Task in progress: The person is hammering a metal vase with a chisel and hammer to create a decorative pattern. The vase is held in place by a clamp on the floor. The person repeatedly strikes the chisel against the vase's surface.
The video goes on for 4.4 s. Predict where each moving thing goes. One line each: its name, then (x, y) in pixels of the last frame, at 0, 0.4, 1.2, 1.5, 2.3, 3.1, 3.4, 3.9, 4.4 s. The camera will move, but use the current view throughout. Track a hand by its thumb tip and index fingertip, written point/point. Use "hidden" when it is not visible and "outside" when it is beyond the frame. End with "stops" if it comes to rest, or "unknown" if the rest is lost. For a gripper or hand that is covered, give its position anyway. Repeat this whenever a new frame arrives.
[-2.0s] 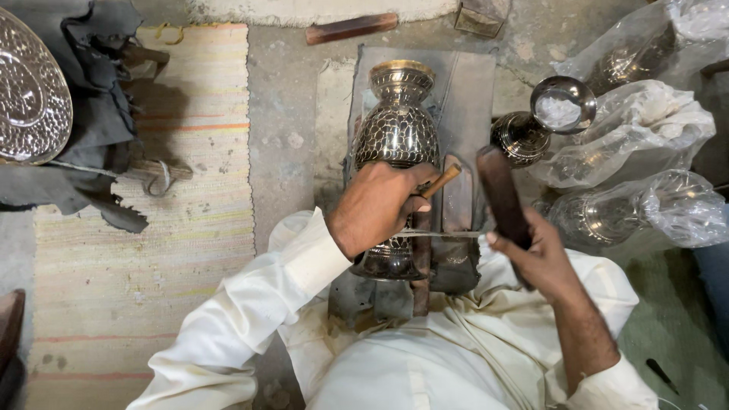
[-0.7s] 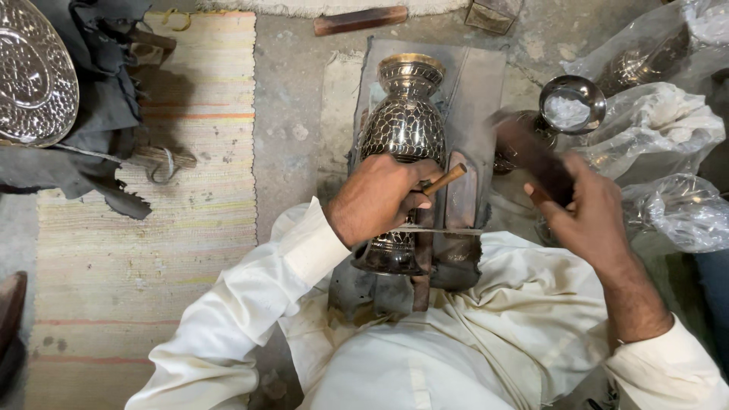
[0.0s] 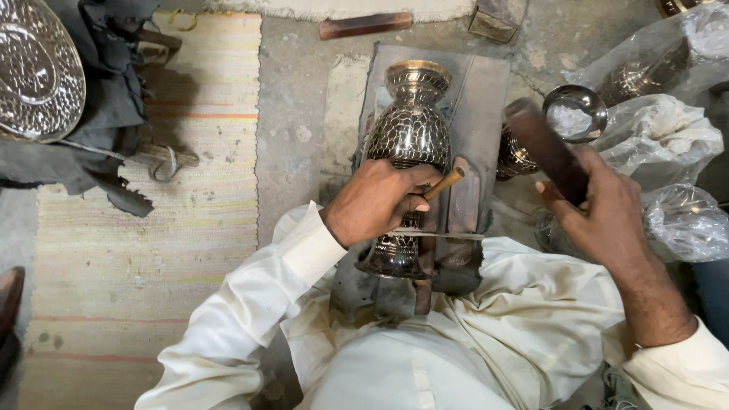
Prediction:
wooden-handled chisel: (440, 187) (438, 186) (434, 182) (432, 184) (427, 183) (423, 185) (420, 184) (376, 167) (458, 180)
dark wooden hammering stick: (554, 159) (549, 160) (546, 163) (545, 143) (552, 136) (546, 131) (552, 124) (540, 156) (525, 195)
left hand: (428, 207)/(439, 179) (426, 206)/(435, 180) (425, 206)/(430, 176) (425, 205)/(428, 175) (419, 202)/(424, 171) (413, 201)/(420, 174) (413, 202)/(420, 173) (385, 183)/(382, 163) (447, 196)/(465, 164)
right hand: (544, 198)/(554, 167) (552, 193)/(557, 165) (551, 175)/(558, 148) (552, 173)/(557, 138) (555, 156)/(551, 119) (560, 147)/(550, 104) (569, 143)/(551, 106) (542, 192)/(537, 162) (507, 231)/(516, 203)

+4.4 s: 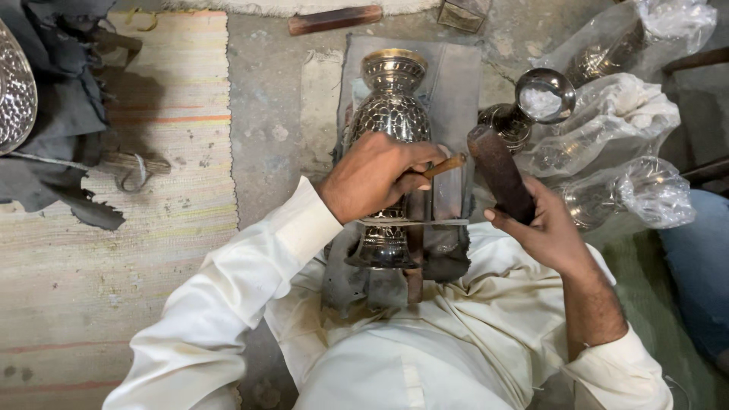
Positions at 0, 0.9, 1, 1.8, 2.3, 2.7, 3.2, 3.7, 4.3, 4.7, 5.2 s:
wooden-handled chisel: (440, 169) (435, 171) (436, 169) (432, 171) (428, 171) (424, 169) (422, 170) (416, 167) (411, 167) (405, 167) (402, 168)
dark wooden hammering stick: (503, 180) (516, 179) (555, 166) (528, 180) (534, 172) (538, 170) (543, 150) (538, 145) (542, 123) (531, 129) (527, 123)
left hand: (430, 184)/(446, 152) (419, 186)/(442, 148) (418, 184)/(443, 150) (417, 187)/(438, 153) (417, 189)/(428, 159) (412, 183)/(426, 157) (411, 187)/(421, 157) (405, 186)/(413, 155) (390, 181)/(406, 155) (389, 182)/(401, 154) (387, 178)/(399, 154)
right hand: (489, 216)/(495, 188) (527, 200)/(534, 173) (530, 191)/(547, 172) (534, 190)/(551, 172) (537, 184)/(549, 159) (543, 179)/(552, 153) (547, 176)/(550, 142) (548, 163)/(557, 132) (547, 148)/(548, 116) (551, 149)/(545, 112) (546, 142)/(535, 91)

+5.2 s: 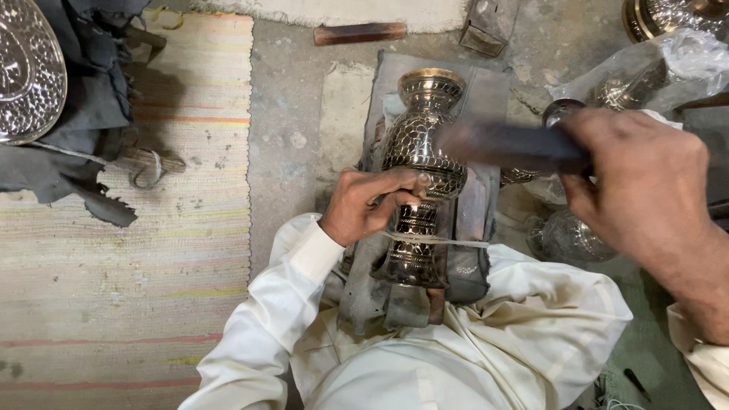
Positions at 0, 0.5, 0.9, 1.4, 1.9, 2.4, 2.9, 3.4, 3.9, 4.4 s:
wooden-handled chisel: (420, 184) (416, 186) (415, 189) (393, 186) (340, 217) (354, 227) (386, 170) (466, 184) stops
dark wooden hammering stick: (552, 150) (569, 127) (538, 143) (536, 144) (514, 234) (450, 252) (472, 261) (493, 252) (517, 225) (538, 220)
left hand: (404, 193)/(420, 171) (411, 199)/(418, 173) (406, 201)/(417, 180) (402, 189)/(400, 193) (349, 224)/(343, 206) (364, 239)/(360, 219) (395, 189)/(396, 157) (439, 183)/(468, 170) stops
right hand: (569, 171)/(563, 121) (562, 151)/(577, 110) (574, 162)/(563, 120) (559, 152)/(555, 125) (477, 272)/(485, 243) (424, 285)/(432, 268) (462, 265)/(454, 248) (473, 262)/(481, 251) (513, 245)/(541, 224) (529, 235)/(557, 220)

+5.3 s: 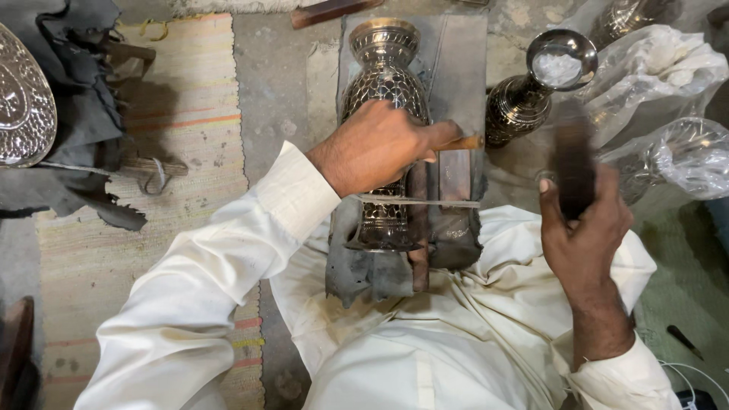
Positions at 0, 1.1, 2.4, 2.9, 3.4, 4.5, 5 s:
wooden-handled chisel: (456, 145) (447, 136) (436, 139) (427, 139) (422, 138) (412, 136) (371, 163)
dark wooden hammering stick: (574, 171) (579, 148) (547, 126) (519, 141) (511, 124) (487, 112) (490, 130)
left hand: (433, 152)/(457, 128) (420, 151)/(437, 126) (410, 152)/(434, 123) (402, 148)/(424, 125) (391, 145)/(417, 121) (380, 147)/(400, 124) (391, 169)/(378, 186)
right hand: (545, 188)/(573, 164) (554, 178)/(574, 156) (571, 173)/(581, 133) (575, 160)/(578, 118) (573, 146)/(581, 103) (573, 127)/(571, 85) (561, 171)/(568, 128)

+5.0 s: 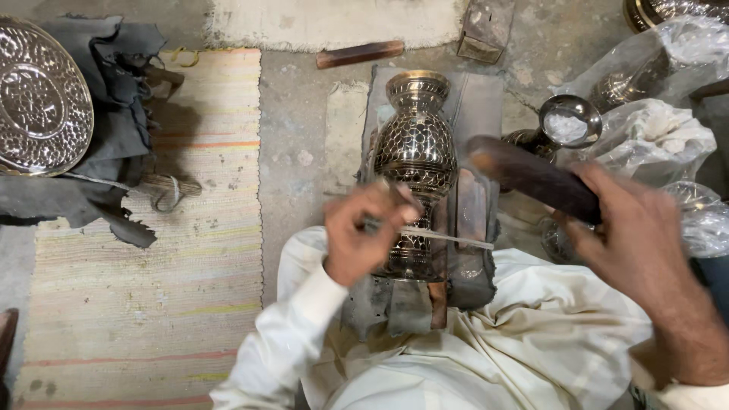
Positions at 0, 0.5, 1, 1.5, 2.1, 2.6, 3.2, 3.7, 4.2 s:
wooden-handled chisel: (393, 199) (468, 258) (472, 243) (473, 230) (471, 217) (465, 203) (468, 196) (465, 206) (455, 225)
dark wooden hammering stick: (552, 188) (536, 280) (513, 365) (480, 368) stops
grey cord loop: (433, 235) (416, 232) (414, 227) (418, 218) (418, 214) (425, 204) (428, 199) (428, 218) (432, 232)
left hand: (411, 206)/(398, 221) (461, 274)/(470, 246) (467, 266)/(468, 236) (469, 254)/(467, 224) (466, 244)/(465, 210) (466, 230)/(460, 198) (466, 223)/(463, 192) (463, 233)/(461, 200) (452, 252)/(450, 222)
right hand: (564, 219)/(571, 180) (519, 274)/(520, 277) (512, 355)/(509, 335) (469, 246)/(466, 232) (487, 251)/(476, 226) (470, 254)/(470, 235) (475, 272)/(492, 246) (495, 316)/(508, 315) (473, 275)/(468, 242)

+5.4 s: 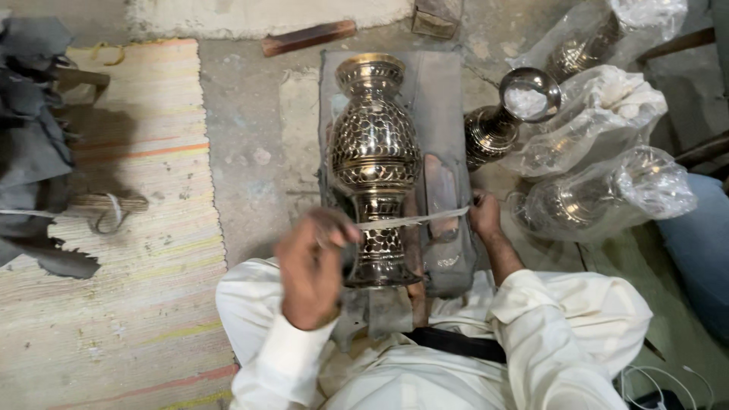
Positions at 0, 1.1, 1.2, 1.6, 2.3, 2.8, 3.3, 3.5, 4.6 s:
wooden-handled chisel: (330, 225) (191, 124) (219, 153) (292, 252) (292, 246) (270, 228) (287, 203) (311, 194) (328, 226)
dark wooden hammering stick: (458, 345) (458, 345) (458, 345) (458, 345) (458, 345) (469, 341) (491, 328) (529, 330) (463, 206)
grey cord loop: (404, 221) (349, 195) (354, 204) (393, 216) (391, 215) (393, 211) (393, 211) (394, 206) (391, 236)
left hand: (330, 227)/(335, 240) (211, 90)/(205, 116) (256, 148)/(250, 145) (306, 252)/(299, 240) (306, 239)/(298, 231) (276, 219)/(275, 208) (297, 215)/(293, 190) (322, 209)/(320, 183) (336, 240)/(330, 239)
right hand: (459, 192)/(452, 183) (444, 197)/(457, 194) (470, 200)/(467, 184) (462, 265)/(467, 246) (448, 211)/(448, 207) (463, 325)/(465, 306) (489, 344)/(486, 314) (551, 354)/(551, 319) (435, 246)/(436, 218)

